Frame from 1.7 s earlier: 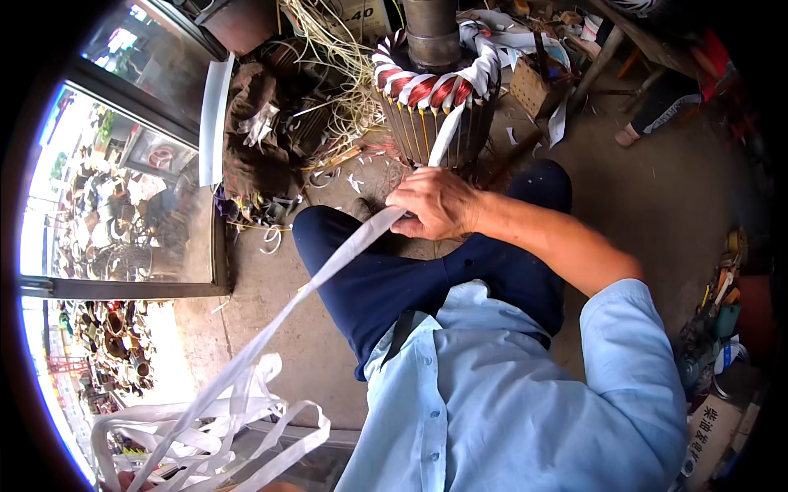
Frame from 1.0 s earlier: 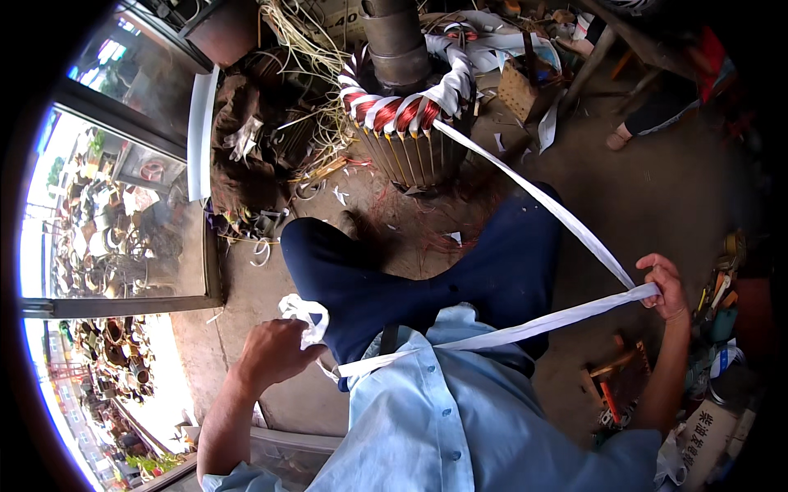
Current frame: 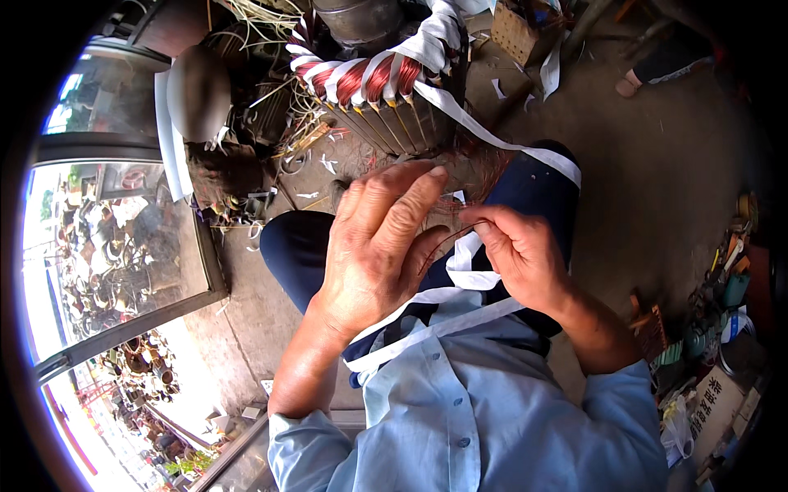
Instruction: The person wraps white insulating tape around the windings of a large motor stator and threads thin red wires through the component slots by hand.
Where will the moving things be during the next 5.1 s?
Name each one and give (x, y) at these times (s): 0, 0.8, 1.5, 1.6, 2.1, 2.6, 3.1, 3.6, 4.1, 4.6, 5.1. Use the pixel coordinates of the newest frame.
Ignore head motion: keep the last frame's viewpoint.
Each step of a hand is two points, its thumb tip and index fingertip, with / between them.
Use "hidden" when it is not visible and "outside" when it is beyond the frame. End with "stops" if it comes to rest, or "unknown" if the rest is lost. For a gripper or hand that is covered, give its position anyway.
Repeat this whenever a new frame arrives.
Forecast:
long white insulating tape: (465, 273) (466, 269) (518, 151) (514, 127) (520, 112) (491, 126) (481, 125) (423, 144) (412, 203) (471, 275) (338, 259)
thin red threading wire: (446, 242) (414, 168) outside outside (389, 14) (359, 18) (373, 45) (385, 67) (393, 85) (394, 186) (251, 428)
left hand: (438, 230)/(435, 176) (368, 198)/(370, 187) (453, 109)/(457, 110) (463, 95)/(477, 102) (499, 107)/(511, 132) (504, 120)/(507, 145) (502, 132)/(505, 148) (407, 145)/(410, 139) (426, 120)/(429, 103) (428, 230)/(427, 223) (241, 444)/(253, 429)
right hand: (477, 226)/(466, 217) (488, 203)/(481, 194) outside outside outside outside outside (392, 34)/(412, 44) (406, 62)/(402, 30) (518, 206)/(497, 145) (427, 184)/(442, 132)

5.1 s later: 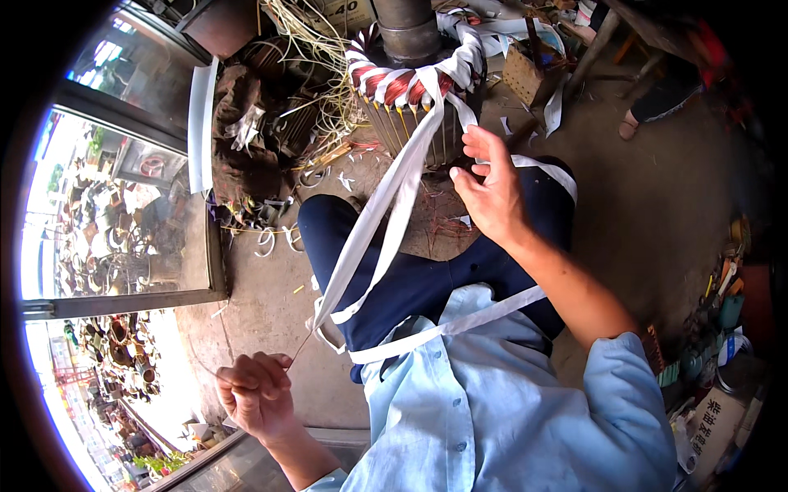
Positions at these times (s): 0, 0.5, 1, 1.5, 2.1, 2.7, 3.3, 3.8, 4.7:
long white insulating tape: (388, 197) (380, 216) (393, 214) (350, 222) (349, 234) (403, 180) (403, 172) (403, 166) (416, 231)
thin red threading wire: (252, 379) (209, 424) hidden hidden hidden hidden hidden hidden (308, 338)
left hand: (237, 394)/(254, 383) (173, 408)/(175, 401) (405, 175)/(414, 189) (289, 350)/(292, 354) (210, 347)/(217, 357) (386, 125)/(394, 148) (381, 146)/(378, 158) (385, 154)/(379, 165) (293, 344)/(296, 346)
right hand: (453, 173)/(468, 132) (362, 266)/(383, 261) (345, 393)/(350, 383) (377, 220)/(364, 188) (387, 229)/(410, 231) (451, 206)/(458, 176) (487, 113)/(478, 116) (420, 128)/(412, 131) (493, 99)/(474, 88)

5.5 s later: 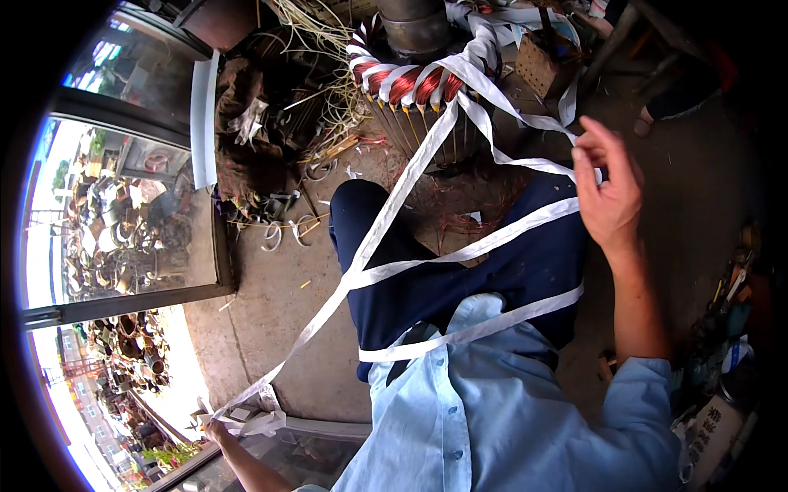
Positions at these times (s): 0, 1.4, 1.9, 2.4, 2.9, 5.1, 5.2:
long white insulating tape: (357, 277) (354, 233) (376, 254) (395, 226) (337, 238) (378, 202) (377, 202)
left hand: (207, 423)/(212, 422) (264, 364)/(268, 368) (237, 385)/(241, 386) (386, 239)/(396, 241) (228, 435)/(232, 435) (447, 145)/(425, 151) (448, 147)/(431, 153)
right hand: (574, 158)/(577, 125) (375, 254)/(361, 218) (366, 292)/(379, 285) (361, 387)/(351, 379) (362, 245)/(349, 198) (519, 170)/(509, 168) (523, 173)/(512, 171)

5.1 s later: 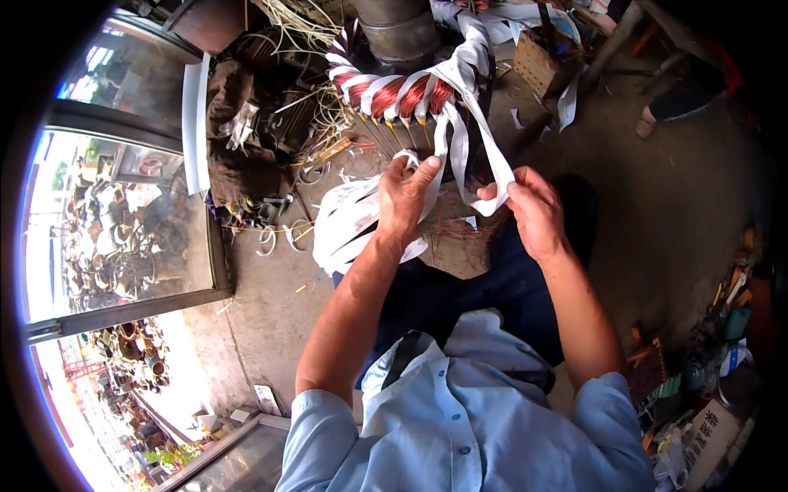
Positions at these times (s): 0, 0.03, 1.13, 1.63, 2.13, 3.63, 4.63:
long white insulating tape: (363, 219) (362, 219) (370, 259) (392, 252) (400, 254) (392, 340) (464, 344)
left hand: (435, 157)/(414, 161) (436, 160)/(420, 163) (332, 367)/(333, 369) (337, 394)/(340, 397) (342, 419)/(342, 420) (264, 347)/(258, 330) (271, 269)/(280, 250)
right hand: (511, 184)/(501, 182) (515, 188)/(504, 185) (431, 4)/(406, 1) (405, 42)/(411, 48) (410, 59)/(422, 48) (471, 337)/(459, 340) (325, 335)/(322, 325)

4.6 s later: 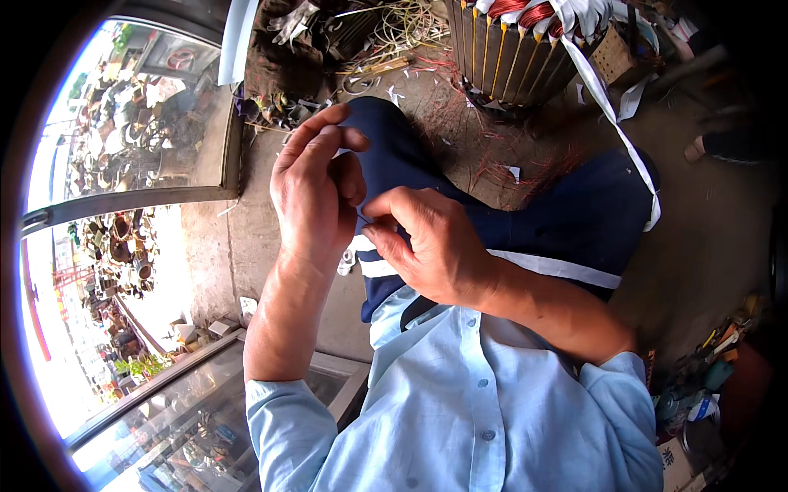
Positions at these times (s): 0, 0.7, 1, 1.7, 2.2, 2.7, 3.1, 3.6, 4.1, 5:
long white insulating tape: (548, 267) (483, 197) (506, 201) (571, 124) (547, 84) (521, 95) (549, 84) (559, 138) (554, 156) (545, 162)
thin red threading wire: (353, 203) (476, 138) (522, 166) outside outside (556, 12) (545, 41) (527, 84) (485, 107) (464, 100)
left hand: (328, 129)/(344, 111) (422, 155)/(435, 141) (455, 170)/(483, 152) (492, 217)/(494, 204) (473, 153)/(480, 142) (492, 63)/(513, 41) (532, 79)/(535, 70) (536, 113)/(527, 117) (495, 133)/(490, 149) (477, 115)/(479, 139)
right hand: (375, 223)/(379, 207) (527, 164)/(538, 156) (568, 173)/(586, 171) (634, 8)/(643, 7) outside outside outside (604, 76)/(590, 61) (615, 99)/(603, 79) (594, 107)/(582, 92)

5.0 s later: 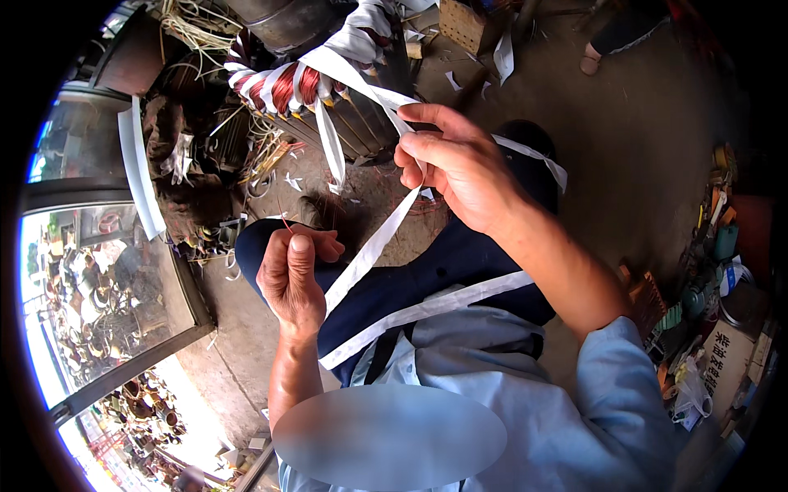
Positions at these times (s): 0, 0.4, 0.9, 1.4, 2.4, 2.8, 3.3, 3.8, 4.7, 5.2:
long white insulating tape: (392, 224) (403, 217) (406, 213) (368, 200) (351, 189) (344, 181) (347, 170) (343, 164) (366, 187) (313, 215)
thin red threading wire: (287, 225) (288, 207) (348, 195) hidden hidden hidden hidden hidden hidden (321, 342)
left hand: (299, 236)/(322, 244) (303, 228)/(325, 238) (367, 224)/(372, 217) (290, 118)/(286, 92) (302, 92)/(306, 71) (310, 99)/(299, 90) (314, 104)/(303, 102) (314, 109)/(308, 104) (335, 146)/(338, 157) (301, 315)/(296, 296)
right hand: (409, 137)/(400, 121) (415, 137)/(404, 121) (422, 126)/(414, 111) (408, 51)/(405, 25) (324, 59)/(321, 54) (319, 61)/(318, 55) (320, 63)/(319, 57) (320, 70)/(318, 64) (402, 111)/(397, 87) (335, 236)/(324, 207)

